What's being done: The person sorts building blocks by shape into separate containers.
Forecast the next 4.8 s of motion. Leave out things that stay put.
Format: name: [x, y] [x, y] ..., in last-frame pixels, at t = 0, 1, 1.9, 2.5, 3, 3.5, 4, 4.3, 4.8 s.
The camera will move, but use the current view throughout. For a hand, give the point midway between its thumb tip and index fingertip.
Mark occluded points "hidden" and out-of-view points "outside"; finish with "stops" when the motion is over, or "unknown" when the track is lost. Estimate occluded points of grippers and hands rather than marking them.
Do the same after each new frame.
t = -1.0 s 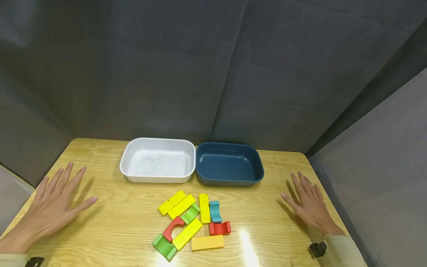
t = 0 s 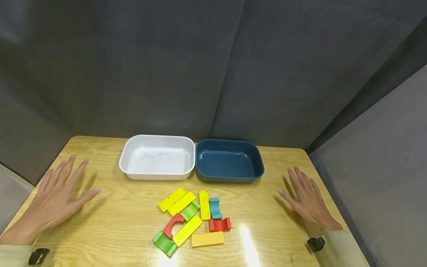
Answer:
right hand: [289, 179] [280, 176] [271, 177] [261, 180] [249, 186] [238, 190] [219, 206] [213, 216] [205, 235]

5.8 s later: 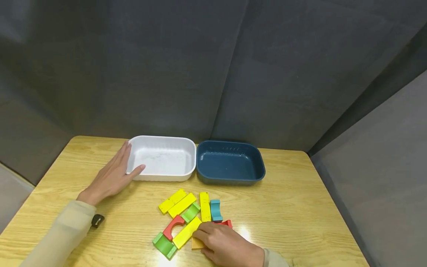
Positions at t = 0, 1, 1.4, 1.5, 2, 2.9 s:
orange rectangular block: [207, 242] [206, 243] [205, 242] [205, 242] [203, 232] [201, 195]
right hand: [203, 242] [202, 244] [201, 245] [200, 244] [201, 230] [200, 196]

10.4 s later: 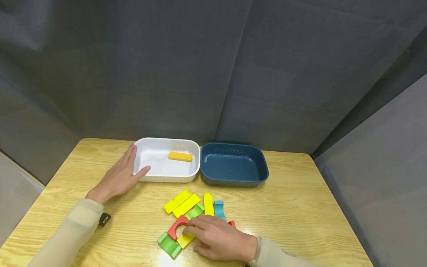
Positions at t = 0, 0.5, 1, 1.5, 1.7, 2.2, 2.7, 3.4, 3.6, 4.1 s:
yellow rectangular block: [191, 233] [191, 233] [191, 233] [192, 234] [191, 234] [192, 233] [192, 227] [193, 212] [192, 204] [188, 189]

